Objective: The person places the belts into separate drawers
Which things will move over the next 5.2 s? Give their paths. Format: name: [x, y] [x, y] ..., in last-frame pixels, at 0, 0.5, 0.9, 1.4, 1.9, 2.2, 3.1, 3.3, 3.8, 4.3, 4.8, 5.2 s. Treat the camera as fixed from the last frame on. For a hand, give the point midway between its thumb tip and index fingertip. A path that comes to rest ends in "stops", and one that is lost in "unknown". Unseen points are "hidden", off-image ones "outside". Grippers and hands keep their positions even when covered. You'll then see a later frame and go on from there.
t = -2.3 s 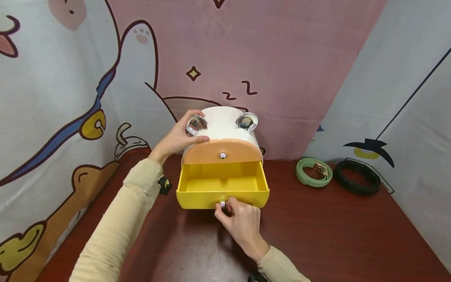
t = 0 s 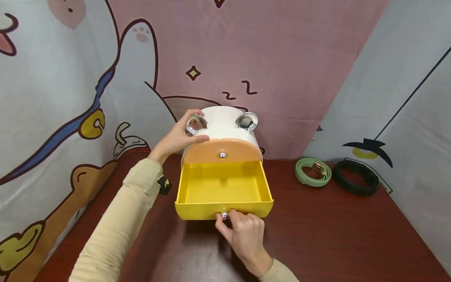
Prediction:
yellow drawer: [222, 192] [223, 193] [221, 194] [220, 194] [213, 194] stops
coiled green belt: [313, 172] [313, 172] [313, 172] [313, 172] [313, 172] [313, 172] [313, 172] [313, 172] [313, 172] [313, 172] [306, 174] [291, 183]

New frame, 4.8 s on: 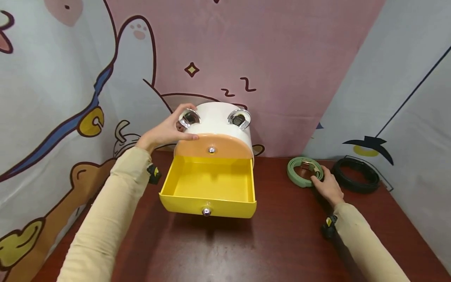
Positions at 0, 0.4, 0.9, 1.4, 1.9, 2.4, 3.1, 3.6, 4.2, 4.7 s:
coiled green belt: [305, 172] [290, 181] [286, 184] [281, 191] [277, 198] [278, 185] [276, 179] [272, 177] [252, 180] [236, 179]
right hand: [323, 170] [307, 174] [302, 176] [297, 182] [294, 187] [297, 175] [296, 167] [291, 164] [272, 166] [258, 165]

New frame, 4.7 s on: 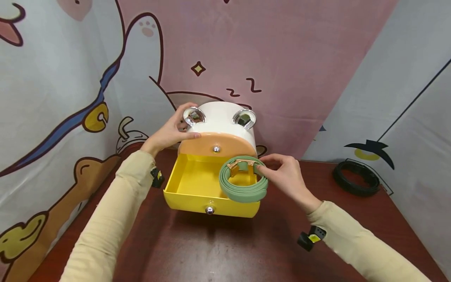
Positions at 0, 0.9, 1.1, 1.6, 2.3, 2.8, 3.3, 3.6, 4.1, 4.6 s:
coiled green belt: [243, 179] [229, 178] [232, 180] [229, 184] stops
right hand: [263, 165] [246, 164] [246, 165] [248, 166] [246, 176] [230, 198] [220, 210] [214, 214] stops

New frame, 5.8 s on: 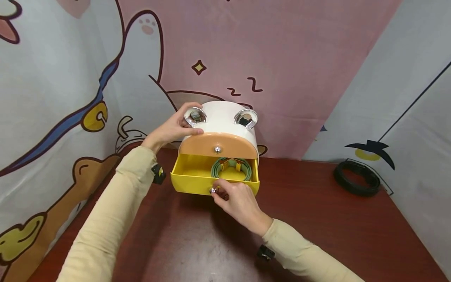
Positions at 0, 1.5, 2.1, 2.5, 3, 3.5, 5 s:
yellow drawer: [214, 177] [216, 170] [217, 166] stops
right hand: [217, 192] [220, 177] [221, 170] [221, 171] [221, 170] [221, 170] [221, 186]

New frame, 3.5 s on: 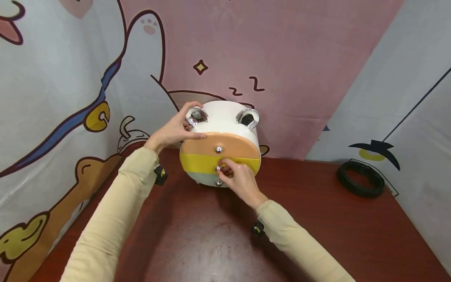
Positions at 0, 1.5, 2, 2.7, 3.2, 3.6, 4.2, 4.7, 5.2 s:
right hand: [223, 170] [223, 186] [219, 183] [223, 185] [221, 187] [222, 187] [222, 192] [221, 197] [220, 204]

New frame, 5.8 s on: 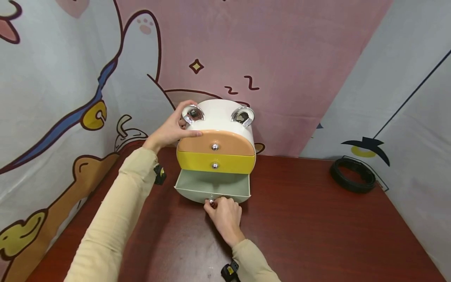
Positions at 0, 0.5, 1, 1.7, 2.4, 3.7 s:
pale green drawer: [214, 187] [212, 190] [212, 196] stops
right hand: [215, 208] [216, 215] [214, 226] [214, 230] [231, 206] [294, 180]

